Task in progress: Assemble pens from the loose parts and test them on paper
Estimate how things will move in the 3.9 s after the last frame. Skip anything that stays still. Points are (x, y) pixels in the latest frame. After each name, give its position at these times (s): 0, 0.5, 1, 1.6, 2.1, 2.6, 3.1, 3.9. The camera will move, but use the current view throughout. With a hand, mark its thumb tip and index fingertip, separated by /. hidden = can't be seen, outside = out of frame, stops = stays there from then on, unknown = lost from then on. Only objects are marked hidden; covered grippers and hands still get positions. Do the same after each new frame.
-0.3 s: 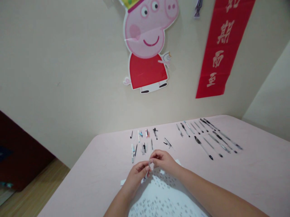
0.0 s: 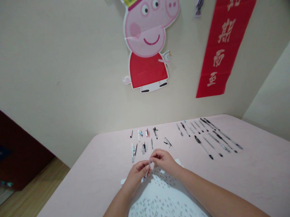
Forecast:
short black pen plunger: (166, 143) (166, 143) (166, 143) (166, 143) (165, 146) (157, 149) (150, 158) (150, 162)
right hand: (151, 159)/(151, 161) (151, 157)/(151, 162) (169, 145)/(167, 146) (168, 144)/(165, 145) (168, 145)/(165, 147) (160, 150)/(156, 150) (153, 155)/(151, 156) (151, 159)/(150, 161)

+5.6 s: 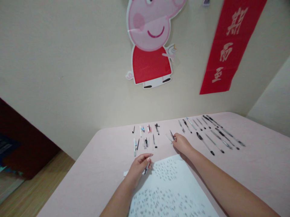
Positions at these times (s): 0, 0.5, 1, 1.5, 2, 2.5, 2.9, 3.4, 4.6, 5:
clear pen barrel: (147, 167) (148, 166) (148, 167) (148, 166) (147, 166) (147, 166) (147, 165) (147, 165) (147, 166) (148, 158)
black ink refill: (173, 136) (162, 138) (159, 142) (157, 145) (152, 152) (152, 151) (151, 150) (151, 149) stops
right hand: (176, 141)/(173, 138) (159, 141)/(161, 144) (155, 144)/(156, 146) (153, 148)/(154, 150) (152, 151)/(154, 157) (167, 141)/(165, 137) (166, 144)/(166, 140) (171, 138)/(166, 137) (172, 142)/(172, 144) (164, 139)/(164, 140)

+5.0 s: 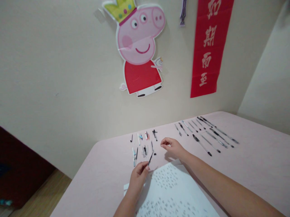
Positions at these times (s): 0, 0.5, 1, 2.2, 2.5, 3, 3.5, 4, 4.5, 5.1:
translucent pen grip section: hidden hidden hidden (169, 145) (164, 149) (158, 146) (158, 148) (155, 154) (153, 158) (153, 161)
right hand: (161, 145)/(161, 146) (158, 151)/(157, 151) (157, 154)/(156, 155) (173, 146)/(172, 146) (166, 145)/(165, 146) (161, 143)/(160, 143) (160, 144)/(159, 144) (156, 153)/(156, 151) (154, 156)/(154, 154) (153, 156)/(160, 158)

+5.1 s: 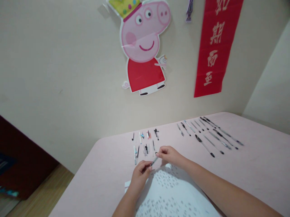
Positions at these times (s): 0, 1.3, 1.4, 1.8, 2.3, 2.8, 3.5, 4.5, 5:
left hand: (152, 166)/(153, 164) (151, 165)/(153, 163) (151, 165)/(152, 163) (152, 166)/(153, 163) (152, 166)/(153, 163) (152, 166)/(153, 164) (152, 166)/(152, 165) (152, 169)/(154, 170) (146, 165)/(153, 169)
right hand: (155, 155)/(162, 157) (156, 156)/(156, 154) (156, 156)/(156, 154) (156, 156)/(156, 155) (156, 155)/(159, 157) (155, 155)/(160, 157) (156, 154)/(157, 156) (157, 160)/(151, 155) (157, 161)/(152, 157)

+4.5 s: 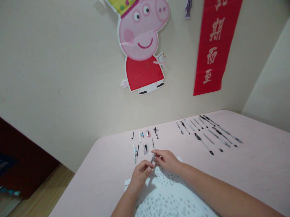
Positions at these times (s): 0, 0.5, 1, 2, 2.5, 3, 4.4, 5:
clear pen barrel: (151, 162) (150, 165) (162, 146) (161, 167) (160, 168) (160, 168) (164, 162) (171, 160)
translucent pen grip section: (153, 157) (153, 159) (157, 151) (156, 175) (156, 176) (156, 176) (156, 160) (163, 155)
left hand: (151, 167)/(154, 168) (146, 163)/(152, 167) (146, 159)/(149, 158) (149, 163)/(150, 160) (149, 164)/(151, 161) (149, 163)/(151, 161) (147, 162)/(148, 159) (148, 162)/(148, 159)
right hand: (156, 158)/(151, 153) (156, 160)/(151, 156) (155, 152)/(156, 156) (158, 178)/(155, 179) (158, 178)/(156, 180) (158, 179)/(156, 181) (155, 164)/(152, 161) (163, 157)/(163, 160)

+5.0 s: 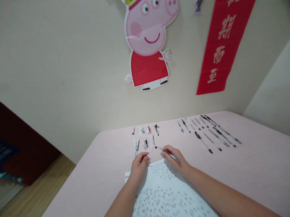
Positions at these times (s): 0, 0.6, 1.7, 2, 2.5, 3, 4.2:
clear pen barrel: (171, 155) (175, 143) (193, 140) (192, 139) (192, 138) hidden (196, 143)
translucent pen grip section: (164, 150) (172, 137) (190, 136) (190, 136) (189, 135) hidden (191, 136)
left hand: (148, 156)/(149, 154) (148, 157)/(149, 155) (148, 158)/(150, 156) (149, 158)/(150, 156) (149, 158)/(151, 156) (149, 158)/(151, 157) (150, 159)/(153, 158)
right hand: (164, 152)/(163, 155) (172, 148)/(171, 137) (193, 140)/(191, 136) (196, 142)/(193, 139) (197, 142)/(193, 141) (182, 143)/(178, 140) (154, 153)/(152, 155)

